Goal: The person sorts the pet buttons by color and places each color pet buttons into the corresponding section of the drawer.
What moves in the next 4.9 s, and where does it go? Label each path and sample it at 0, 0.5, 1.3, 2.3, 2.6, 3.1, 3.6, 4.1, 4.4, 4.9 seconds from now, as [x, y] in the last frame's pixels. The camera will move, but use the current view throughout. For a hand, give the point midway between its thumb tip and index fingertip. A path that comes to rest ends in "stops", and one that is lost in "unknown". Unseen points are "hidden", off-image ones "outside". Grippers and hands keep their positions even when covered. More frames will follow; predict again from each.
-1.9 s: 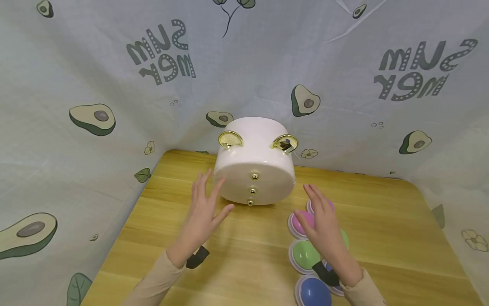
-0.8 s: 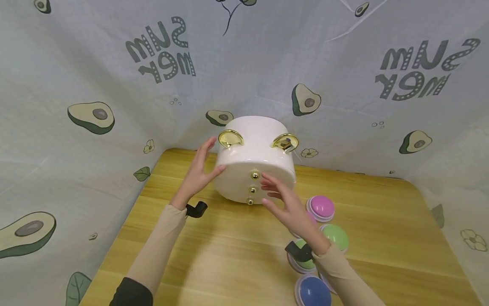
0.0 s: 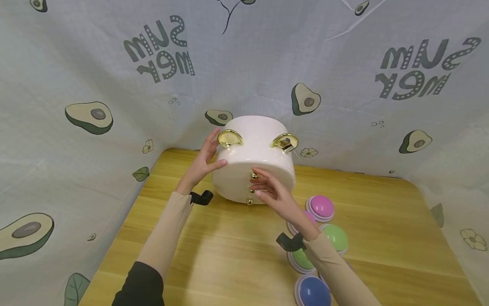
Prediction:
white arched drawer with gold knob: [254, 171] [254, 171] [254, 172] [253, 187] [253, 190] stops
right hand: [264, 182] [261, 181] [261, 183] [260, 211] [260, 220] [260, 229] [260, 231] [292, 238] [316, 247] [327, 268]

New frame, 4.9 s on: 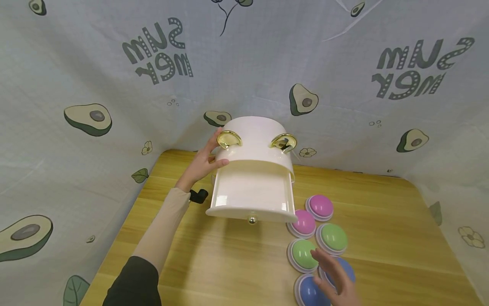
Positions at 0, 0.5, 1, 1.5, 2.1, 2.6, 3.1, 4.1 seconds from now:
blue pet button: [313, 291] [313, 291] [313, 291] [313, 292] [313, 288] [316, 266] [311, 231] [256, 179]
right hand: [326, 267] [323, 280] [319, 289] [316, 293] [320, 287] [323, 265] [322, 231] [263, 178]

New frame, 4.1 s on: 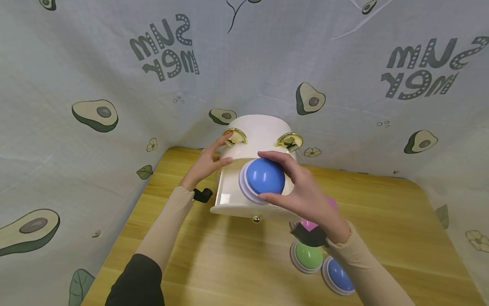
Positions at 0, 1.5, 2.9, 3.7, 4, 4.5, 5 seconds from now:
blue pet button: [264, 178] [240, 193] stops
right hand: [269, 178] [239, 181] [378, 240] [355, 267] [353, 268] [353, 272] [355, 272]

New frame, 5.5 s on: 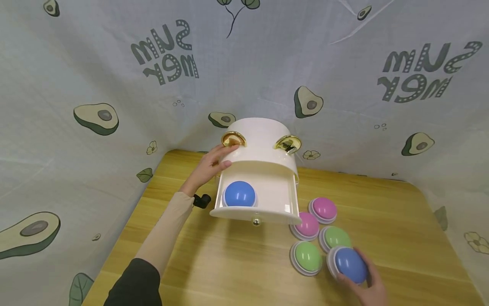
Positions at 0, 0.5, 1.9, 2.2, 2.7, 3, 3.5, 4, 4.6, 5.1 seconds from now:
blue pet button: [348, 265] [347, 236] [280, 182] [277, 182] [276, 186] stops
right hand: [360, 262] [358, 234] [289, 182] [285, 182] [283, 185] [282, 185] [281, 185] [291, 190] [277, 232] [267, 239]

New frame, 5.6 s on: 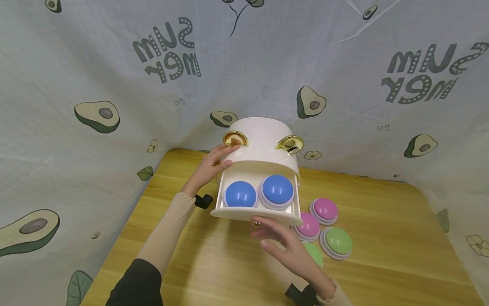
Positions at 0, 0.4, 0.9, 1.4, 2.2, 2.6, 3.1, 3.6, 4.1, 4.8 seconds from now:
white arched drawer with gold knob: [258, 196] [259, 193] [259, 186] [258, 180] [258, 174] stops
right hand: [266, 231] [267, 219] [265, 202] [265, 194] [266, 181] [268, 183] [275, 200] [268, 205] [265, 201] [264, 197]

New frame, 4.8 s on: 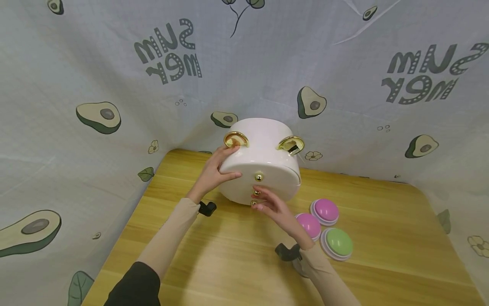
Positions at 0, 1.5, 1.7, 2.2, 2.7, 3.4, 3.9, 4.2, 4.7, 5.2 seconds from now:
white rectangular drawer with gold knob: [256, 191] [258, 197] [258, 199] [257, 206] [257, 212] stops
right hand: [264, 198] [265, 214] [265, 218] [264, 233] [264, 247] [263, 252] [276, 254] [316, 245] [330, 252] [324, 260]

